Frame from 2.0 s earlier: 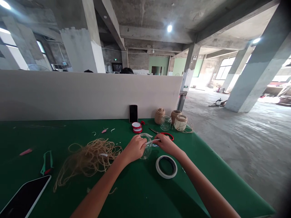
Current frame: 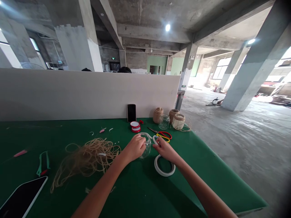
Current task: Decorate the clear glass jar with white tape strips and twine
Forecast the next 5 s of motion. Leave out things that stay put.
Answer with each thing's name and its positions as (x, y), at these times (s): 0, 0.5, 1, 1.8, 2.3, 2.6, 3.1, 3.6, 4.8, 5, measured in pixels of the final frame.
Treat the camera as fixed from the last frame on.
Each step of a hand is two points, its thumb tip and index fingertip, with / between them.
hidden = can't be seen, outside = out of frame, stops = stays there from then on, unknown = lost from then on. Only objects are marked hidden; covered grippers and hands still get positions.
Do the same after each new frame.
thin white tape roll: (156, 141) (156, 139) (160, 137) (158, 134) (157, 136) (157, 136) (156, 139) (157, 137) hidden hidden
left hand: (144, 142)/(143, 148) (148, 143)/(146, 147) (145, 143)/(144, 147) (147, 141)/(145, 147) (148, 140)/(147, 144) (149, 140)/(147, 143) (148, 138)/(147, 144) (147, 140)/(146, 145) (141, 142)/(141, 147) (141, 143)/(142, 148)
right hand: (154, 145)/(157, 145) (152, 141)/(155, 145) (152, 142)/(155, 144) (152, 139)/(153, 140) (152, 139)/(153, 140) (152, 140)/(153, 144) (153, 139)/(152, 144) (154, 138)/(153, 142) (146, 143)/(143, 145) (148, 144)/(143, 145)

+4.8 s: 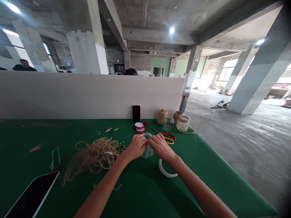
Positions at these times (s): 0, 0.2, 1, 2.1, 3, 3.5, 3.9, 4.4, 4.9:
clear glass jar: (147, 147) (147, 147) (148, 145) (147, 147) (147, 148) (145, 147) (140, 143) stops
left hand: (147, 142)/(146, 147) (147, 143)/(148, 148) (147, 143)/(149, 145) (149, 137)/(152, 140) (145, 132)/(150, 129) (146, 137)/(148, 134) (139, 141)/(143, 142) stops
right hand: (152, 144)/(148, 145) (153, 144)/(149, 145) (156, 143)/(153, 147) (150, 142)/(150, 143) (148, 142)/(148, 141) (148, 142)/(147, 144) (146, 140)/(145, 141) stops

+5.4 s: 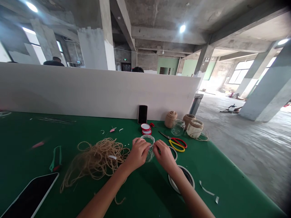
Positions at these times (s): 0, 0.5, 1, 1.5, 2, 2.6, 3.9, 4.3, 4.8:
left hand: (149, 147)/(152, 148) (148, 146)/(151, 147) (148, 147)/(152, 147) (148, 146)/(152, 146) (148, 146)/(152, 146) (148, 147)/(156, 143) (154, 142)/(156, 144) stops
right hand: (155, 145)/(155, 151) (159, 144)/(158, 150) (156, 144)/(157, 150) (158, 144)/(159, 146) (158, 144)/(158, 145) (158, 144)/(156, 144) (158, 145)/(155, 146) (158, 145)/(157, 147) (158, 146)/(159, 148)

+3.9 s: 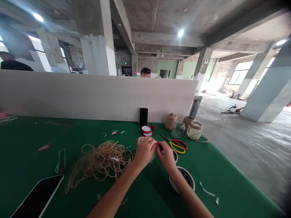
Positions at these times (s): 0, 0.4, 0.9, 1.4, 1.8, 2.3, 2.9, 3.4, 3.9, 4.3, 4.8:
left hand: (155, 144)/(157, 145) (155, 145)/(157, 146) (155, 144)/(157, 145) (153, 145)/(155, 145) (155, 147)/(156, 147) (153, 148)/(155, 149) (153, 150)/(155, 151) (151, 150)/(154, 151) (153, 151)/(153, 153) (150, 150)/(151, 152) (146, 151)/(147, 154)
right hand: (158, 146)/(156, 147) (158, 147)/(158, 149) (158, 148)/(160, 150) (160, 149)/(158, 150) (159, 151)/(158, 150) (158, 150)/(157, 151) (157, 151)/(157, 152) (156, 152)/(155, 154) (158, 152)/(157, 153) (160, 152)/(158, 153) (162, 150)/(162, 152)

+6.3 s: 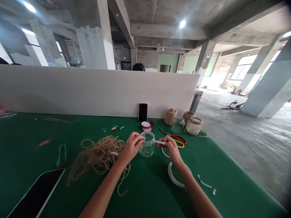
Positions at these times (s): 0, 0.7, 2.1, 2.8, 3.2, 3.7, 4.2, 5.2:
clear glass jar: (146, 145) (147, 145) (147, 145) (145, 147) (143, 147) (143, 148) (139, 147) (139, 148)
white tape backing strip: (160, 142) (161, 143) (166, 139) (166, 138) (166, 137) (168, 137) (175, 134) (166, 139)
left hand: (142, 140)/(145, 140) (149, 143)/(145, 142) (143, 140)/(144, 143) (142, 142)/(143, 146) (138, 140)/(138, 147) (146, 142)/(146, 145) (134, 142)/(138, 147) (142, 143)/(144, 144)
right hand: (165, 143)/(166, 144) (166, 143)/(166, 144) (176, 138)/(176, 140) (183, 138)/(183, 138) (188, 138)/(188, 139) (190, 138)/(189, 139) (186, 138)/(186, 138) (147, 143)/(146, 144)

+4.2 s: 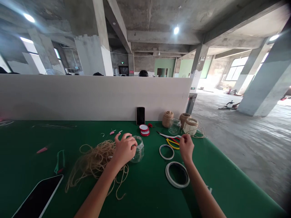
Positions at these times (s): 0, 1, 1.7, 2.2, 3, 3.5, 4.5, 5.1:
white tape backing strip: (170, 136) (160, 141) stops
left hand: (132, 145)/(135, 150) (139, 145)/(141, 146) (138, 145)/(140, 146) (141, 142)/(140, 147) (139, 141)/(142, 144) (139, 141)/(142, 145) (140, 140)/(143, 143) (135, 136)/(138, 133)
right hand: (182, 139)/(182, 139) (145, 145)/(143, 147) (145, 145)/(144, 147) (145, 144)/(144, 147) (145, 145)/(144, 148) (144, 149)/(141, 148) (141, 163)/(136, 158) (147, 154)/(152, 141)

